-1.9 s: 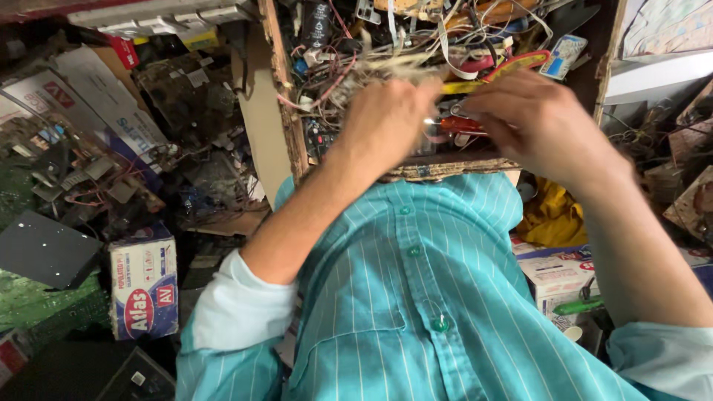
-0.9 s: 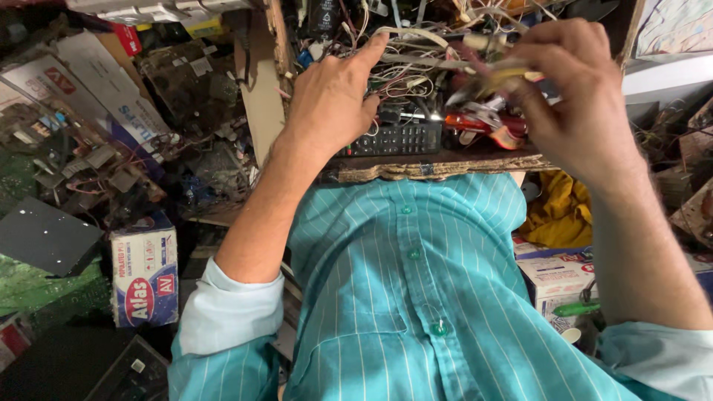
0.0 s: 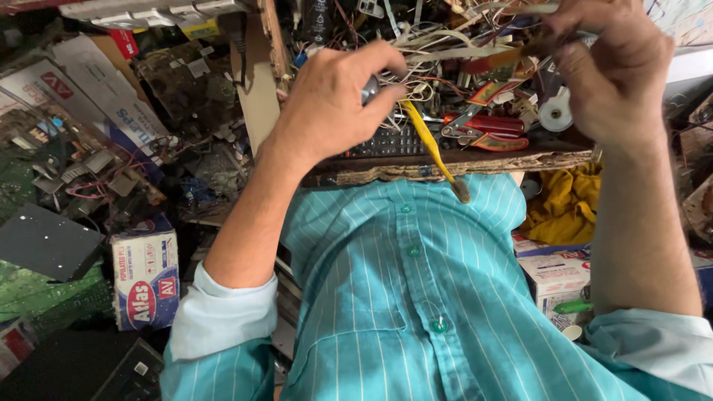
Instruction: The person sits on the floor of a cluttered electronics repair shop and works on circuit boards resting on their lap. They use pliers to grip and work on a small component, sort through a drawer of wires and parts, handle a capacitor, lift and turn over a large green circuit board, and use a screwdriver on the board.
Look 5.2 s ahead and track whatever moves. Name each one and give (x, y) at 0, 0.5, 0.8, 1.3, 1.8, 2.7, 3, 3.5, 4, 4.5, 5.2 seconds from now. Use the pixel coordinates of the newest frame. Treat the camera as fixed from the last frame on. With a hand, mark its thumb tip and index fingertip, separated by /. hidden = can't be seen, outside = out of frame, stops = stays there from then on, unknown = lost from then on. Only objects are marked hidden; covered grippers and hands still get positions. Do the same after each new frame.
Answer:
red and yellow needle-nose pliers: (507, 56) (484, 93) (471, 84) (460, 58) (242, 54) (479, 69) (548, 65) (479, 94) (456, 96) (463, 88) (474, 81)
black cylindrical capacitor: (370, 89) (414, 56) (377, 73) (383, 80) (125, 60) (387, 31) (415, 18) outside outside outside (486, 5)
yellow toothbrush: (432, 147) (432, 147) (432, 147) (432, 147) (461, 107) (486, 110) stops
tangle of white wires: (429, 58) (421, 89) stops
left hand: (405, 87)/(405, 60) (458, 62)/(472, 33) (425, 69)/(418, 86) (429, 64)/(421, 66) (188, 34)/(192, 69) (433, 16)/(429, 41) (412, 6)/outside outside outside outside (461, 4)/(485, 14)
right hand: (543, 45)/(537, 36) (493, 68)/(480, 66) (494, 76)/(474, 65) (522, 55)/(510, 28) (530, 129)/(513, 100) (476, 93)/(491, 29) (542, 81)/(532, 68) (474, 112)/(460, 103) (462, 110)/(431, 107) (473, 102)/(436, 98) (484, 94)/(452, 112)

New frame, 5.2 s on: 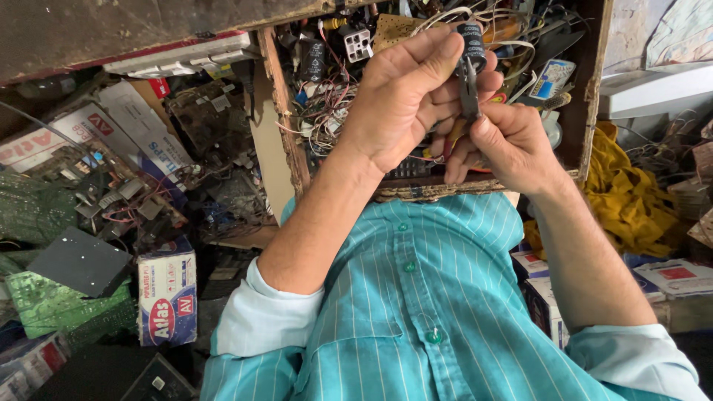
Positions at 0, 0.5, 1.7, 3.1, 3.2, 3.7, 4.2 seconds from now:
red and yellow needle-nose pliers: (469, 109) (472, 108) (488, 106) (447, 166) (445, 167) (450, 168) (456, 172)
black cylindrical capacitor: (470, 45) (472, 43) outside outside outside outside outside
left hand: (447, 45)/(470, 51) (448, 43)/(467, 42) outside outside/(391, 4) outside outside (403, 0)/outside
right hand: (478, 120)/(452, 137) (472, 118)/(455, 137) (497, 114)/(461, 101) (440, 181)/(455, 178) (442, 179)/(451, 172) (449, 182)/(456, 164) (463, 185)/(460, 170)

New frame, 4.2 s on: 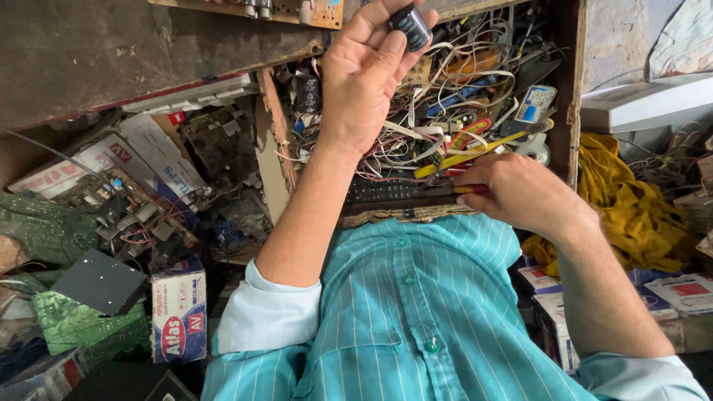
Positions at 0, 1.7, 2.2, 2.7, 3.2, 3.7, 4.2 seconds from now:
red and yellow needle-nose pliers: (457, 189) (457, 192) (456, 179) (499, 200) (537, 160) (513, 112) (465, 149)
black cylindrical capacitor: (410, 28) (399, 62) hidden hidden hidden hidden hidden
left hand: (401, 35)/(408, 10) (403, 28)/(371, 50) unknown
right hand: (464, 202)/(461, 187) (465, 205)/(462, 187) (464, 188)/(462, 173) (511, 210)/(498, 194) (542, 164)/(539, 151) (521, 122)/(517, 102) (527, 187)/(538, 161)

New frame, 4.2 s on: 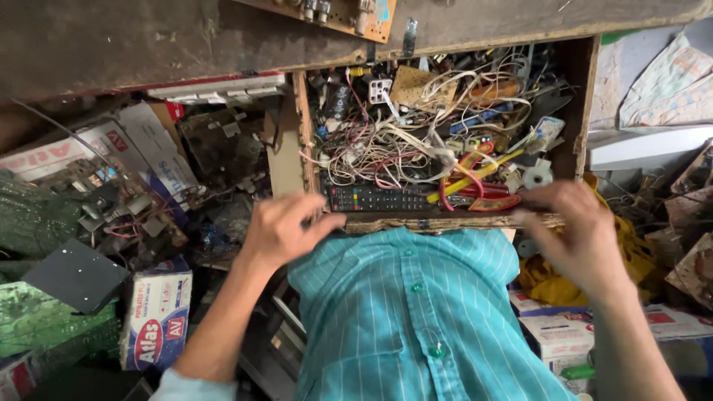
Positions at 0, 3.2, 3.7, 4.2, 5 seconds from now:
large dusty circuit board with heat sinks: (329, 13) (382, 53) (372, 57) (390, 74) (391, 83)
wooden drawer of parts: (446, 136) (461, 113) stops
left hand: (343, 220)/(324, 206) (303, 106)/(281, 93) (357, 159)/(360, 162) (366, 153)/(370, 154) (298, 85)/(291, 59)
right hand: (513, 213)/(524, 189) outside unknown

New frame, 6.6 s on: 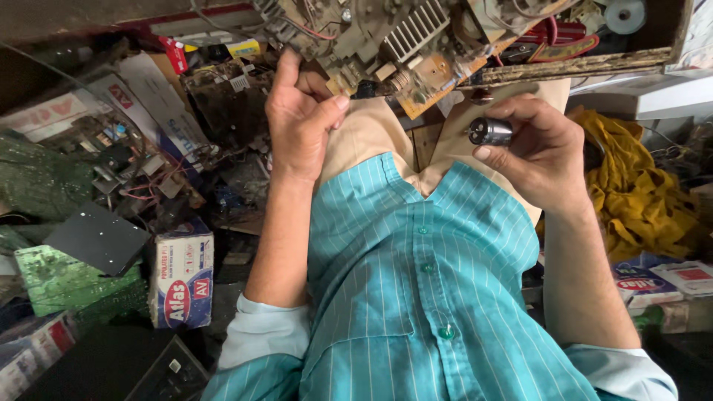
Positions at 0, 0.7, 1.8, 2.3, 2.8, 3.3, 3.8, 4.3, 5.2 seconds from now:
black cylindrical capacitor: (490, 133) (477, 146) (498, 110) (510, 88) (489, 88) (482, 89) (478, 89) (483, 75) (481, 66)
large dusty circuit board with heat sinks: (401, 36) (398, 46) outside (363, 17) (363, 33) (370, 33) (371, 28) (372, 30) (391, 40)
left hand: (343, 98)/(314, 35) (360, 125)/(303, 50) (413, 90)/(296, 7) (326, 108)/(245, 17) (310, 90)/outside (313, 87)/outside (310, 82)/outside (312, 83)/outside (337, 83)/outside
right hand: (479, 153)/(493, 118) (470, 165)/(480, 133) (494, 127)/(501, 89) (519, 99)/(528, 69) (496, 106)/(513, 83) (485, 110)/(508, 90) (483, 111)/(507, 88) (496, 97)/(508, 66) (497, 83)/(509, 59)

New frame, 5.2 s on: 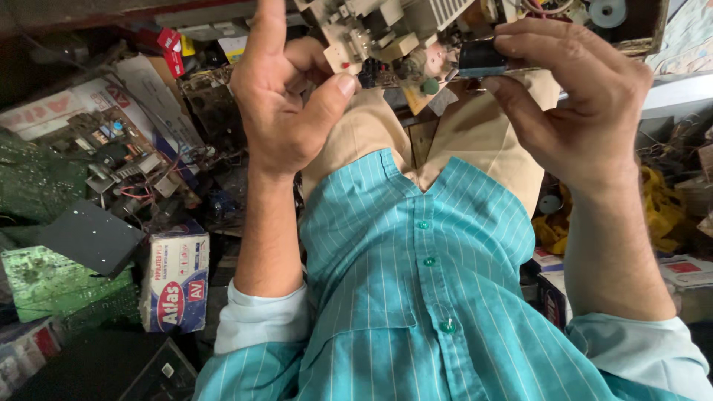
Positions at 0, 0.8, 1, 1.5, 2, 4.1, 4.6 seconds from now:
black cylindrical capacitor: (482, 58) (479, 26) (477, 16) (431, 26) (430, 28) hidden (543, 39)
large dusty circuit board with heat sinks: (396, 33) (408, 34) (404, 25) (370, 25) (374, 28) (391, 31) (353, 31)
left hand: (342, 75)/outside (355, 51)/(328, 1) (331, 37)/outside (300, 47)/outside (298, 46)/outside (298, 15)/outside (280, 59)/outside
right hand: (497, 75)/(509, 50) (525, 48)/(521, 25) (513, 31)/(516, 15) (461, 39)/(465, 18) (459, 41)/(471, 28) unknown

